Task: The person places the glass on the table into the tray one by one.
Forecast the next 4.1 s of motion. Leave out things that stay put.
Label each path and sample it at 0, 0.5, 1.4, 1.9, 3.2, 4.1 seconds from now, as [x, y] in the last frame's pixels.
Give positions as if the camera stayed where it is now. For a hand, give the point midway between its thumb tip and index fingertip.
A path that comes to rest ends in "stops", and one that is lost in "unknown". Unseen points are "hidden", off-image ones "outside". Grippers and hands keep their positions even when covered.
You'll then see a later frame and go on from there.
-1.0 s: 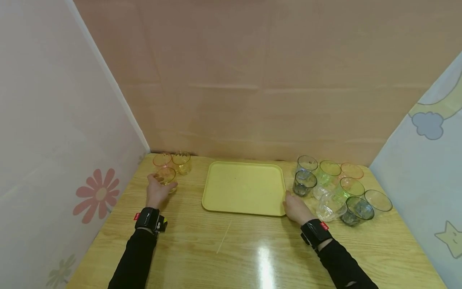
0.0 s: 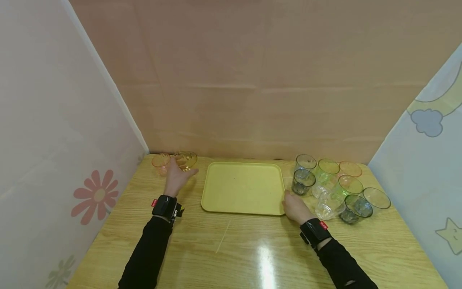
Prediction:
yellow glass: [187, 163] [197, 163] [213, 163] stops
left hand: [191, 163] [200, 163] [215, 162] [218, 162] [207, 162] [173, 174]

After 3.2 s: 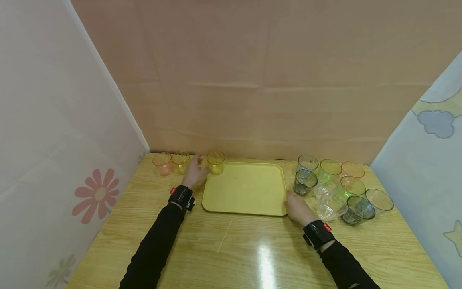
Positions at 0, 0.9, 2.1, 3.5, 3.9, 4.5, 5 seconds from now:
orange-pink glass: [163, 164] [163, 164] [162, 164] [156, 164] [159, 164] [175, 171] [187, 173]
left hand: [208, 161] [174, 173] [160, 162] [159, 162] [164, 163] [178, 169] [191, 171]

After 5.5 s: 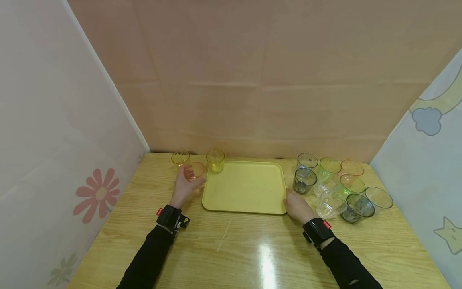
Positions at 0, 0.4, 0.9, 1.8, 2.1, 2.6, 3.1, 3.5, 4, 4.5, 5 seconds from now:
orange-pink glass: [195, 173] [202, 175] [210, 176] stops
left hand: [199, 172] [207, 174] [215, 175] [217, 175] [217, 175] [208, 177] [192, 176] [182, 170] [179, 162] [181, 160] [183, 161]

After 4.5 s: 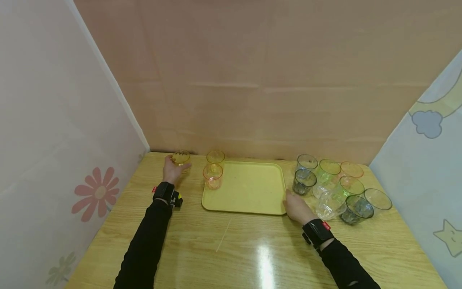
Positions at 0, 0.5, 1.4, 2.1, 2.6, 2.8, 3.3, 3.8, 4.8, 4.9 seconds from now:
yellow glass: [181, 162] [181, 162] [183, 167] [185, 170] [188, 174] [188, 176] [193, 182] [204, 190] [210, 193] [210, 193]
left hand: [181, 160] [184, 161] [186, 165] [191, 167] [194, 173] [194, 176] [199, 183] [210, 192] [216, 195] [215, 195]

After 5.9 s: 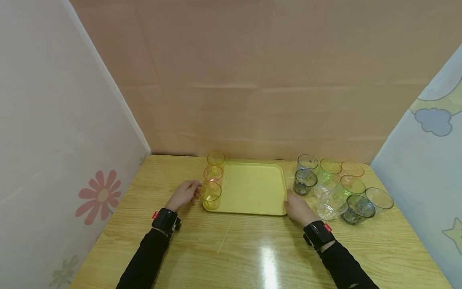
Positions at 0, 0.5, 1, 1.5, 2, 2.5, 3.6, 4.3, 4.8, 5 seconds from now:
clear glass: [332, 206] [332, 206] [332, 206] [332, 206] [332, 206] [332, 206] [327, 200] [319, 196] [301, 185] [292, 180]
right hand: [292, 197] [292, 199] [298, 200] [323, 198] [350, 201] [338, 200] [331, 198] [322, 193] [302, 182] [293, 177]

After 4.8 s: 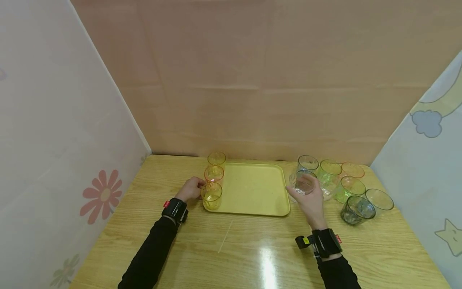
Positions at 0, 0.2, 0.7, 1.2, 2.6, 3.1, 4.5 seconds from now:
clear glass: [302, 185] [292, 181] [274, 171] [260, 166] [236, 162] stops
right hand: [303, 183] [294, 177] [276, 167] [261, 161] [235, 160] [235, 162] [243, 165]

